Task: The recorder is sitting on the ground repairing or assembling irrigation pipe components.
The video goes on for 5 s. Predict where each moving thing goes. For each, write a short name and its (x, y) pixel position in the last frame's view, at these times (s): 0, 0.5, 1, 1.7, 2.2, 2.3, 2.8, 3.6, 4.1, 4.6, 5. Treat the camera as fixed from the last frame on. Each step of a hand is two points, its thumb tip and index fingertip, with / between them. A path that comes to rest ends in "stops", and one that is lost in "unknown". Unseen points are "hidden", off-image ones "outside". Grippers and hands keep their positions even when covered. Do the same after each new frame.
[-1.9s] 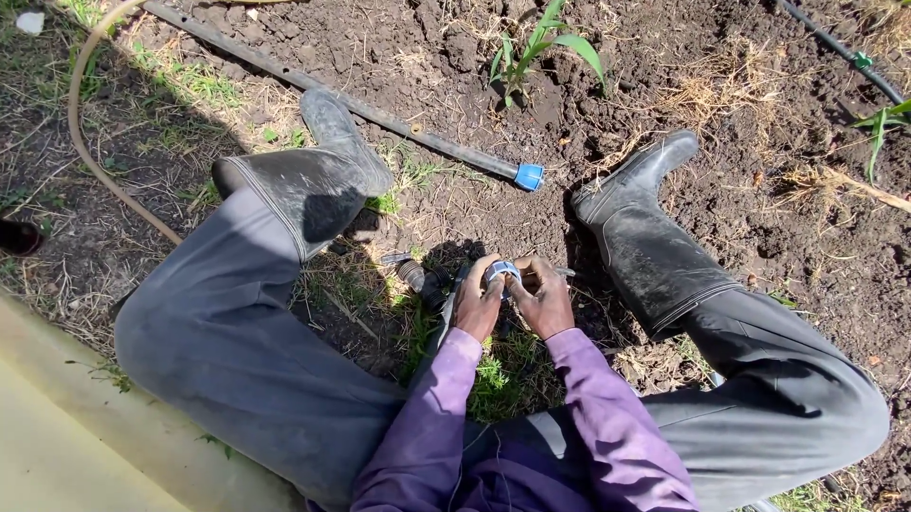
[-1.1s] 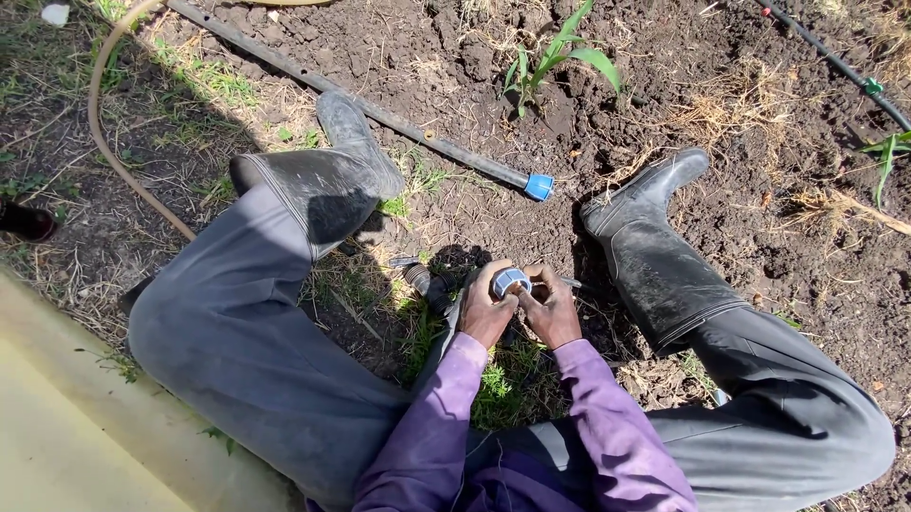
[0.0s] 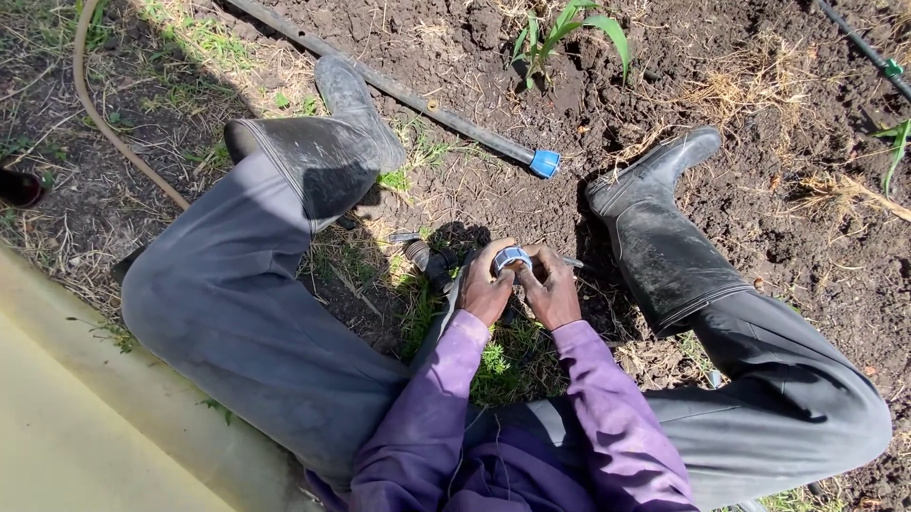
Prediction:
blue compression nut: (512, 260) (492, 237) (459, 227) (510, 286) (509, 301) (509, 297) (531, 257) stops
rubber O-ring: hidden hidden (573, 243) (558, 243) (549, 244) (553, 242) hidden hidden (500, 230) (494, 235) (509, 234)
black plastic pipe with bare end: (438, 324) (438, 324) (438, 324) (438, 324) (438, 324) (438, 324) (449, 292) (461, 249) (469, 243) stops
left hand: (506, 272)/(508, 240) (490, 246)/(485, 217) (456, 233)/(441, 218) (508, 284)/(511, 267) (498, 307)/(504, 289) (497, 299)/(504, 286) (480, 285)/(465, 249) (477, 249)/(469, 226) (486, 227)/(480, 220) (481, 226)/(481, 222) (478, 231)/(484, 225)
right hand: (520, 267)/(524, 256) (509, 259)/(525, 244) (552, 246)/(562, 243) (542, 275)/(531, 265) (535, 255)/(541, 248) (536, 246)/(542, 240) (530, 238)/(531, 227) (519, 241)/(520, 234) (503, 239)/(506, 231) (500, 243)/(502, 235) (510, 239)/(513, 232)

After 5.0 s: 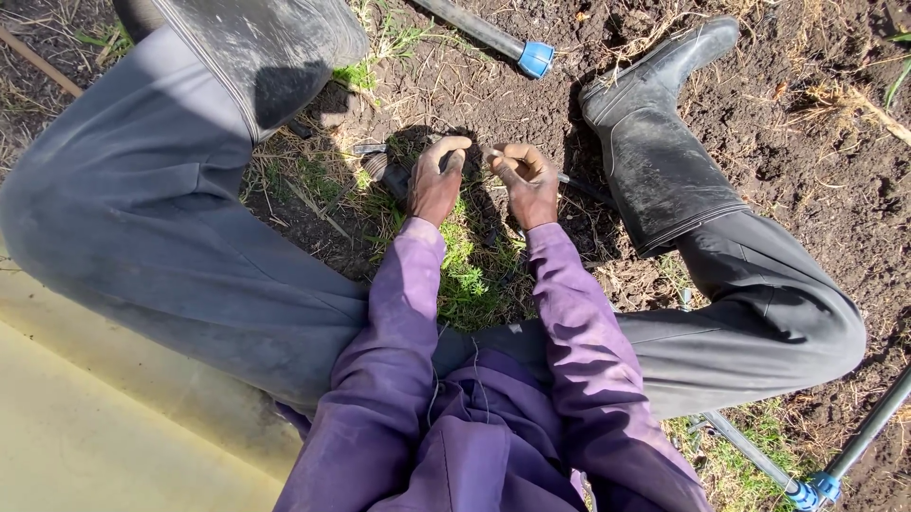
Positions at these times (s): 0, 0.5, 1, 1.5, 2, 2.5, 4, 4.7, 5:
rubber O-ring: (497, 155) (602, 122) (590, 129) (584, 133) (598, 142) (610, 141) (611, 146) (613, 145) (621, 144)
black plastic pipe with bare end: (447, 165) (441, 161) (391, 203) stops
pipe with blue compression fitting: (537, 230) (537, 230) (540, 226) (547, 226) (566, 214) (568, 223) (567, 221) stops
left hand: (461, 151)/(467, 144) (461, 158)/(448, 132) (523, 227)/(518, 214) (535, 232)/(531, 218) (567, 238)/(560, 197) (581, 260)/(578, 210) (576, 254)/(577, 211) (556, 232)/(568, 204) (549, 225)/(559, 202)
right hand: (497, 161)/(501, 152) (609, 130)/(614, 122) (596, 137)/(599, 130) (593, 140)/(595, 136) (607, 140)/(607, 132) (621, 135)/(625, 129) (617, 142)/(626, 129) (639, 131)/(631, 128) (655, 129)/(640, 126)

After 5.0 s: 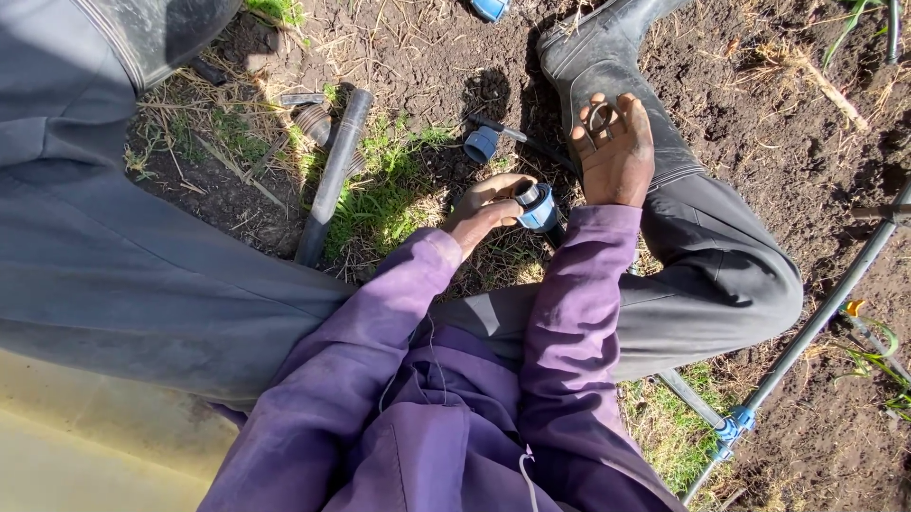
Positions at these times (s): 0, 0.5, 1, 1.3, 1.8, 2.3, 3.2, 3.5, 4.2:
rubber O-ring: (601, 118) (597, 117) (584, 128) (578, 129) (498, 134) (488, 123) (437, 111) hidden hidden
black plastic pipe with bare end: (335, 175) (335, 175) (335, 175) (335, 175) (335, 175) (378, 121) (424, 132) (429, 132) (416, 146)
pipe with blue compression fitting: (537, 206) (540, 206) (543, 209) (538, 208) (506, 200) (526, 209) stops
left hand: (519, 208)/(530, 181) (521, 208)/(533, 179) (528, 218)/(538, 178) (526, 217)/(535, 180) (482, 171)/(479, 153) (401, 120)/(384, 94) (441, 142)/(419, 85) (436, 114)/(433, 87) (420, 103)/(419, 102)
right hand: (640, 103)/(622, 99) (636, 99)/(616, 94) (627, 101)/(608, 100) (616, 102)/(598, 102) (512, 114)/(515, 101) (532, 96)/(498, 99) (459, 107)/(440, 100) (453, 112)/(447, 103) (444, 156)/(434, 113)

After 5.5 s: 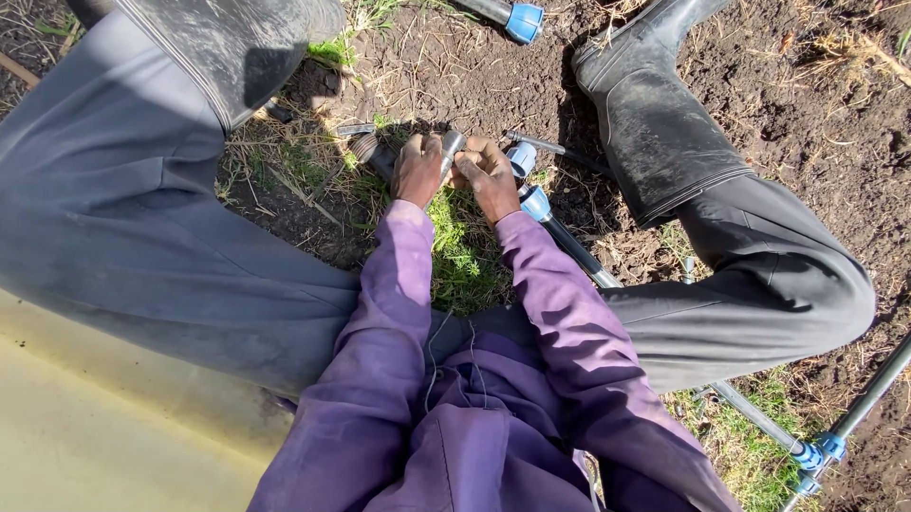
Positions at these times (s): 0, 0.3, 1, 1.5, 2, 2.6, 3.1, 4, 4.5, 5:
blue compression nut: (521, 158) (521, 158) (515, 166) (520, 162) (486, 133) (464, 130) (454, 130) (458, 128) (489, 119) (493, 124)
black plastic pipe with bare end: (446, 154) (444, 153) (440, 155) (437, 156) (435, 153) (448, 153) (443, 155) (442, 159) (459, 151) (466, 159)
left hand: (432, 139)/(424, 143) (430, 148)/(430, 146) (429, 146)/(429, 133) (425, 143)/(424, 128) (446, 152)/(439, 127) (470, 157)/(448, 108) (458, 160)/(437, 115) (445, 179)/(431, 150) (462, 168)/(468, 124) (473, 166)/(472, 149)
right hand: (460, 157)/(465, 143) (451, 167)/(457, 153) (516, 150)/(530, 143) (513, 176)/(525, 159) (511, 126)/(498, 126) (492, 124)/(475, 128) (476, 119)/(478, 112) (451, 125)/(450, 130) (504, 104)/(495, 114) (511, 108)/(502, 112)

